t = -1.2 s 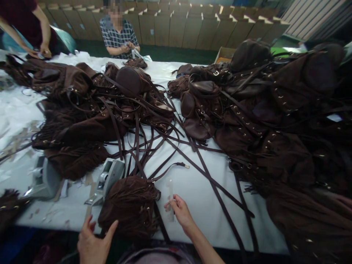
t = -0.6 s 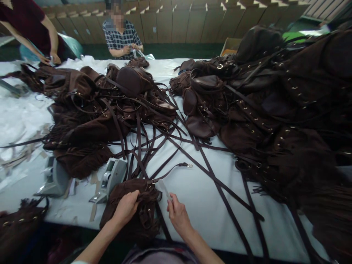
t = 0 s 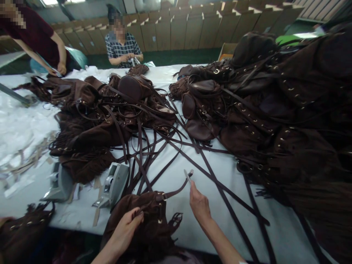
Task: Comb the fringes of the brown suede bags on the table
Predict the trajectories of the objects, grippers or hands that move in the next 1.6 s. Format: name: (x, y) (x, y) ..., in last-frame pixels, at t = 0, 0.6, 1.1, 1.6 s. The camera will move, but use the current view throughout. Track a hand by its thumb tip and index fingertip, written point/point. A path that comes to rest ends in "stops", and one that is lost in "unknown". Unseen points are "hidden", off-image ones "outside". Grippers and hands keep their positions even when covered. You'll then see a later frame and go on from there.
pale plastic comb: (189, 179) (200, 190) (181, 209) (168, 202)
brown suede fringed bag: (140, 224) (142, 221) (137, 218) (137, 206)
left hand: (144, 211)/(143, 218) (143, 196)/(145, 197) (121, 236)/(122, 236) (133, 211)/(128, 215)
right hand: (187, 196)/(184, 183) (197, 194)/(191, 193) (179, 206)/(180, 196) (171, 203)/(168, 203)

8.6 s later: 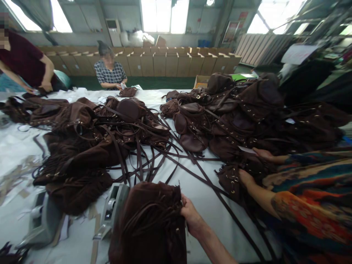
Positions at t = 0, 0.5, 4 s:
pale plastic comb: (182, 202) (174, 206) (188, 115)
brown suede fringed bag: (150, 224) (146, 237) hidden
right hand: (167, 207)/(165, 193) (170, 203)/(169, 196) (196, 117)/(193, 118)

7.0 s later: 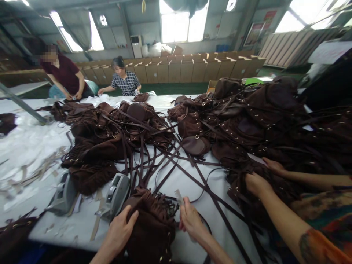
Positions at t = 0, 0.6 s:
pale plastic comb: (179, 199) (150, 213)
left hand: (136, 211)/(133, 208) (142, 231)/(142, 247)
right hand: (181, 201)/(176, 201) (161, 221)/(156, 216)

